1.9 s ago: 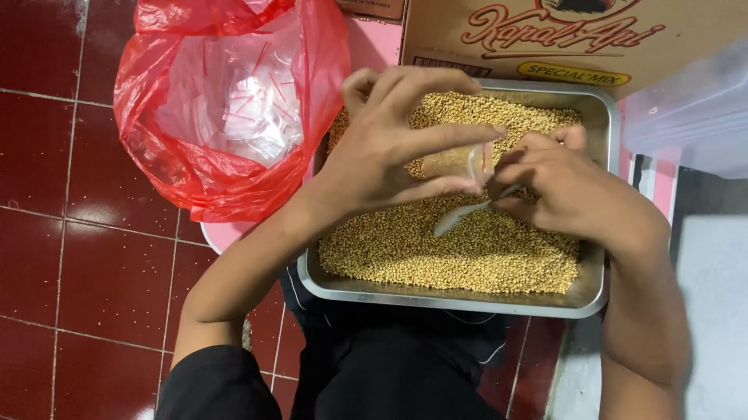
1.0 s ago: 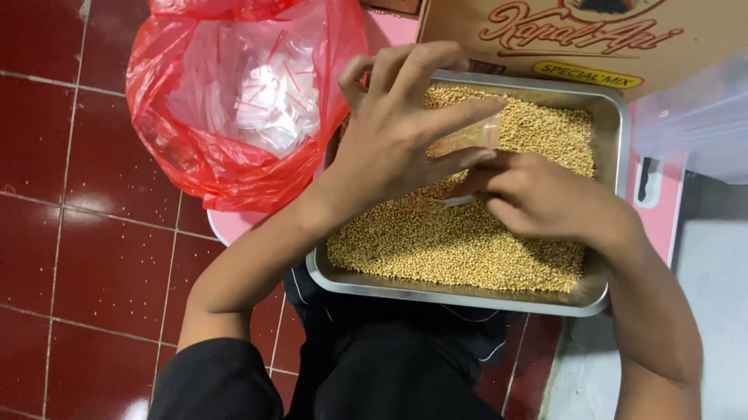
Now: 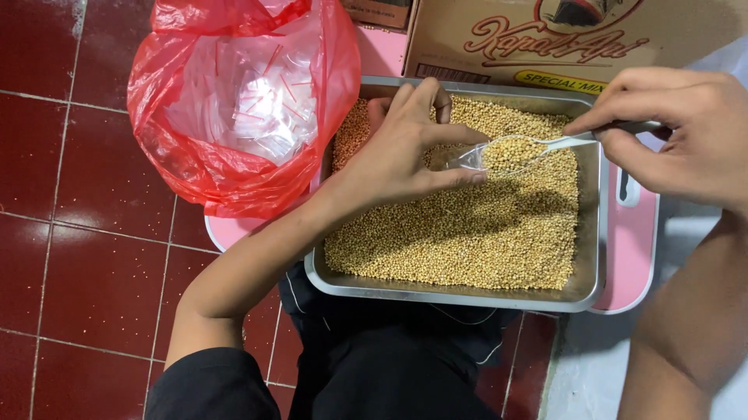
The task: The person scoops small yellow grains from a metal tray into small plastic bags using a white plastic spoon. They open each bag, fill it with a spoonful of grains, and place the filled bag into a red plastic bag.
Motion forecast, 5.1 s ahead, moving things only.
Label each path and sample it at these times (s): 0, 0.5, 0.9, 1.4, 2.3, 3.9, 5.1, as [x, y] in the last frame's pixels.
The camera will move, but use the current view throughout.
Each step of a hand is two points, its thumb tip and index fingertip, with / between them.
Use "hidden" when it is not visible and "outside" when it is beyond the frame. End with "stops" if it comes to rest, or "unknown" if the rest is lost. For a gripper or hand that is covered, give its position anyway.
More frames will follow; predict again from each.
white plastic spoon: [552, 145] [553, 138] [552, 140] [547, 142] [504, 195] stops
small clear zip bag: [463, 160] [464, 159] [463, 161] [461, 157] [479, 160] [472, 152] hidden
left hand: [479, 182]/[487, 141] [479, 185]/[485, 146] [478, 188]/[488, 144] [479, 180]/[481, 138] [481, 192]/[502, 143] [470, 165]/[477, 148] [267, 100]/[269, 97]
right hand: [612, 123]/[566, 130] [614, 116]/[571, 116] [608, 121]/[568, 120] [596, 132]/[560, 126] [593, 148]/[556, 140] [480, 155]/[481, 149] unknown

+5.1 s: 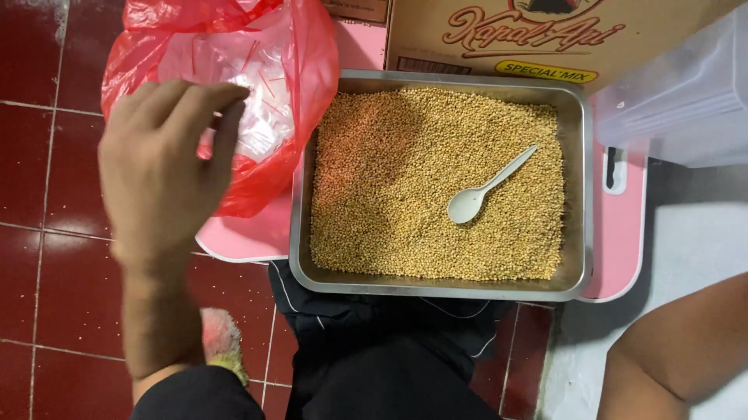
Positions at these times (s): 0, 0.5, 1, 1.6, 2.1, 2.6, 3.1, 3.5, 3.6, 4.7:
small clear zip bag: hidden hidden hidden [376, 147] [478, 115] [470, 134] [468, 132] [475, 143] [472, 148] [469, 137]
left hand: [236, 99]/[238, 95] [261, 153]/[250, 111] [229, 104]/[229, 89] [334, 137]/[349, 128] [495, 138]/[480, 132] [470, 143]/[472, 133] [460, 135]/[462, 131] [477, 168]/[479, 143] [475, 170]/[480, 152] [465, 147]/[470, 115]

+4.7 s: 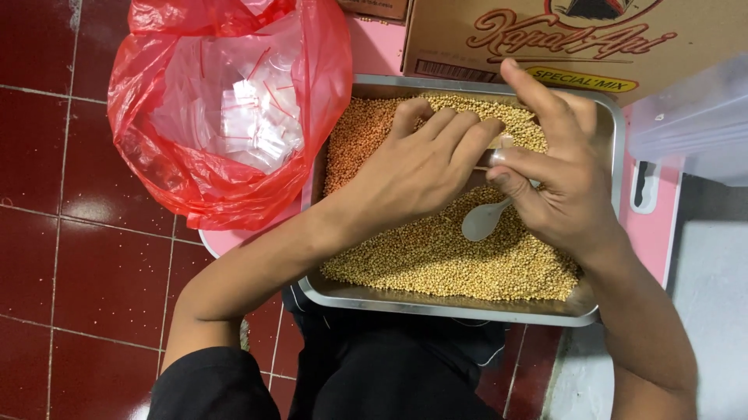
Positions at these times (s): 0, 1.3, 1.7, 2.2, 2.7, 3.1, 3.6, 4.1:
white plastic spoon: [503, 205] [521, 197] [479, 213] [541, 197] [565, 133] stops
small clear zip bag: [493, 153] [484, 153] [479, 148] [475, 151] [475, 159] [472, 154] [476, 154] [479, 152]
left hand: [489, 163]/[495, 128] [498, 178]/[513, 108] [502, 175]/[512, 126] [477, 179]/[484, 134] [488, 190]/[489, 156] [494, 185]/[486, 151] [494, 184]/[487, 136] [497, 181]/[489, 132]
right hand: [488, 171]/[483, 159] [540, 213]/[527, 195] [505, 229]/[464, 213] [565, 214]/[540, 190] [582, 140]/[573, 116] [578, 126]/[565, 108] [571, 138]/[561, 112] [573, 131]/[572, 110]

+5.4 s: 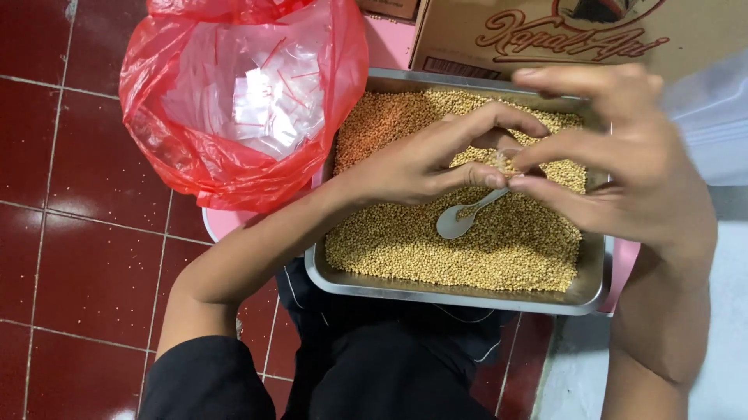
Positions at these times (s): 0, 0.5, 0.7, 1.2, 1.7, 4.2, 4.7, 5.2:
small clear zip bag: [500, 163] [503, 166] [517, 147] [510, 143] [504, 139] hidden hidden hidden
small clear zip bag: hidden hidden hidden hidden hidden [278, 74] [499, 141] [488, 172]
left hand: [502, 176]/[540, 131] [504, 182]/[538, 141] [506, 203]/[527, 132] [499, 169]/[516, 132] [503, 148]/[505, 128] [233, 80]/[256, 67] [512, 157]/[524, 109] [511, 214]/[511, 138]
right hand: [507, 178]/[516, 163] [509, 183]/[504, 175] [514, 152]/[515, 151] [505, 153]/[534, 124] [500, 141]/[513, 134] [720, 108]/[698, 111] [521, 144]/[531, 133] [507, 153]/[504, 167]

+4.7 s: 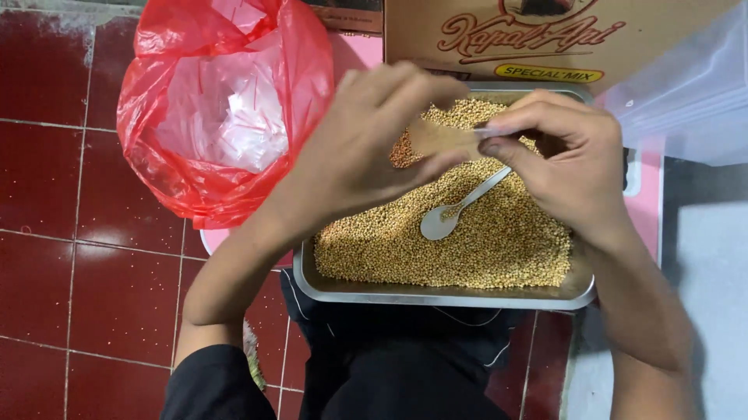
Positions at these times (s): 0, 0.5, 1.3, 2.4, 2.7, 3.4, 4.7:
white plastic spoon: [465, 202] [465, 202] [465, 202] [469, 183] [476, 165] [491, 160] [480, 116]
small clear zip bag: [450, 139] [449, 169] [449, 171] [434, 168] [421, 159] [421, 164] [393, 123]
left hand: [458, 153]/[460, 106] [470, 209]/[468, 135] [466, 201]/[479, 163] [460, 195]/[434, 139] [443, 200]/[420, 130] [431, 191]/[418, 147] [439, 144]/[416, 110]
right hand: [478, 140]/[484, 128] [466, 149]/[468, 164] [473, 217]/[448, 175] [493, 185]/[487, 173] [494, 179]/[493, 164] [516, 170]/[499, 152] [492, 104]/[512, 101]

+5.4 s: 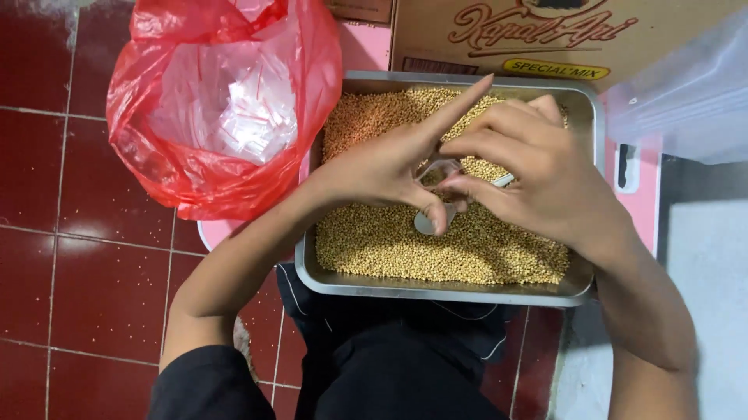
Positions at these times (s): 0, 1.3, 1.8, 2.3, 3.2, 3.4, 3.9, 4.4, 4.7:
small clear zip bag: hidden hidden hidden [240, 52] [454, 142] [448, 153] [468, 167] [467, 177] [465, 174]
left hand: [450, 238]/[483, 82] [220, 55]/[194, 16] [287, 99]/[266, 104] [219, 65]/[220, 72] [460, 155]/[466, 126] [466, 171]/[460, 153] [459, 162]/[457, 183] [464, 171]/[462, 184] [465, 206]/[478, 174]

